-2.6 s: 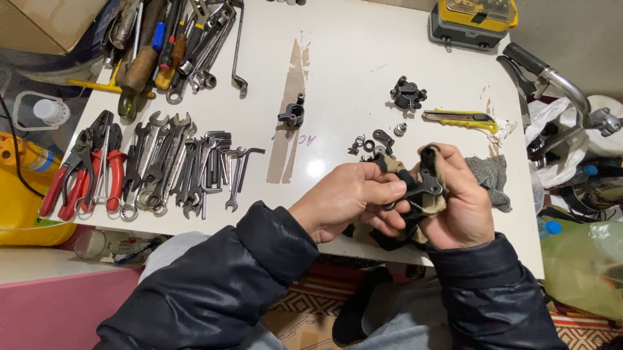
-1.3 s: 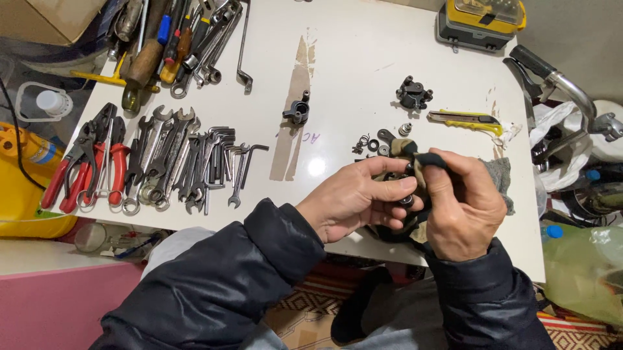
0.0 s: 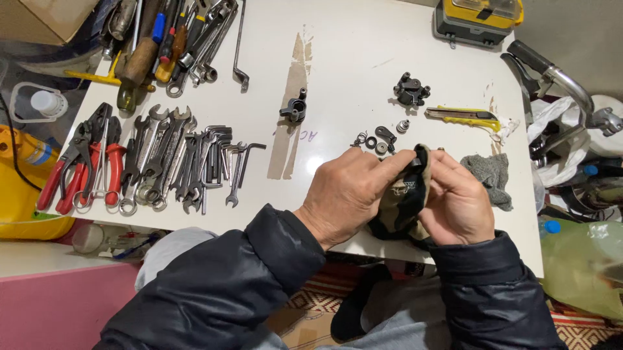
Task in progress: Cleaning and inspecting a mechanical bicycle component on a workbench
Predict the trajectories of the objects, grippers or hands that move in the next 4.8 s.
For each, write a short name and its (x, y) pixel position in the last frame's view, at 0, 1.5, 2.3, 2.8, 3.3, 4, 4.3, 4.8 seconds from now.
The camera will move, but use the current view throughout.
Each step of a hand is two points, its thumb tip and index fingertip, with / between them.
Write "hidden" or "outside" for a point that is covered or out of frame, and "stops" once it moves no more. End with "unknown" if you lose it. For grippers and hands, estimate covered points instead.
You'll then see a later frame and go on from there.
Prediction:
black metal caliper bracket: hidden (399, 161) hidden hidden (403, 154) (399, 169) (413, 162) (422, 156)
camouflage cloth: (402, 199) (409, 195) (410, 189) (404, 191) (407, 203) (408, 208) (408, 216) (400, 217)
left hand: (389, 168)/(414, 149) (396, 172)/(395, 149) (405, 157)/(411, 175) (411, 165)/(409, 185) (397, 165)/(401, 155) (414, 180)/(414, 166) (420, 179)/(421, 155) (411, 176)/(415, 176)
right hand: (431, 160)/(421, 158) (438, 149)/(451, 134) (422, 155)/(435, 147) (422, 161)/(429, 156) (439, 157)/(444, 137) (416, 162)/(436, 153) (407, 169)/(413, 164) (421, 159)/(433, 164)

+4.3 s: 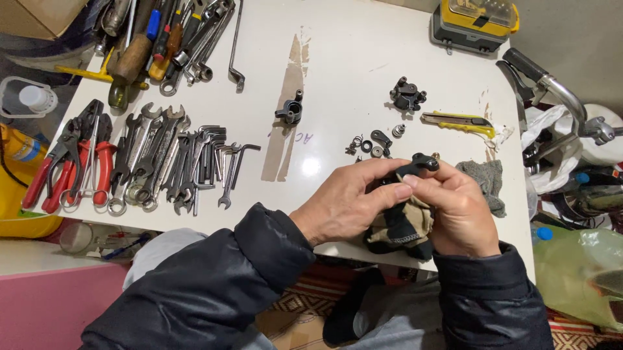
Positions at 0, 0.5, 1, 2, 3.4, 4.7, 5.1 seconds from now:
camouflage cloth: (402, 222) (394, 223) (403, 224) (392, 226) (403, 211) (390, 214) (388, 218)
left hand: (415, 186)/(417, 161) (406, 182)/(410, 182) (414, 184)/(420, 168) (401, 175)/(408, 173) (408, 179)/(410, 192) (404, 172)/(396, 159) (409, 167)/(399, 169)
right hand: (403, 175)/(409, 170) (416, 165)/(428, 171) (404, 177)/(413, 182) (411, 168)/(426, 171) (432, 154)/(429, 153) (401, 170)/(405, 155) (401, 168)/(401, 161)

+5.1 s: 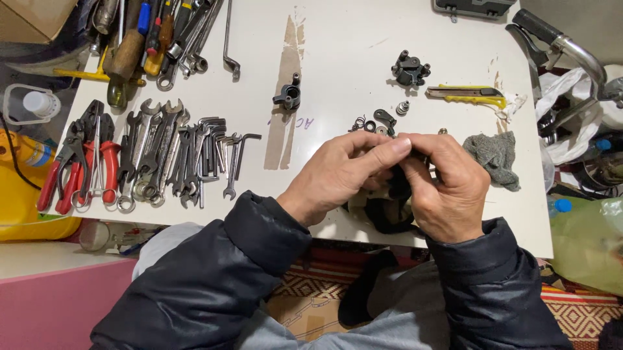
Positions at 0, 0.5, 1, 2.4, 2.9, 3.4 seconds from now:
black metal caliper bracket: (400, 140) (394, 148) (392, 166) (389, 166) (390, 168) (386, 156)
left hand: (406, 145)/(399, 148) (390, 131)/(387, 133) (395, 131)/(386, 142) (396, 139)/(375, 141) (397, 143)/(382, 145) (388, 164)/(385, 136)
right hand: (401, 147)/(399, 140) (398, 144)/(393, 124) (412, 143)/(416, 127) (418, 140)/(417, 131) (410, 140)/(412, 128) (404, 150)/(410, 133)

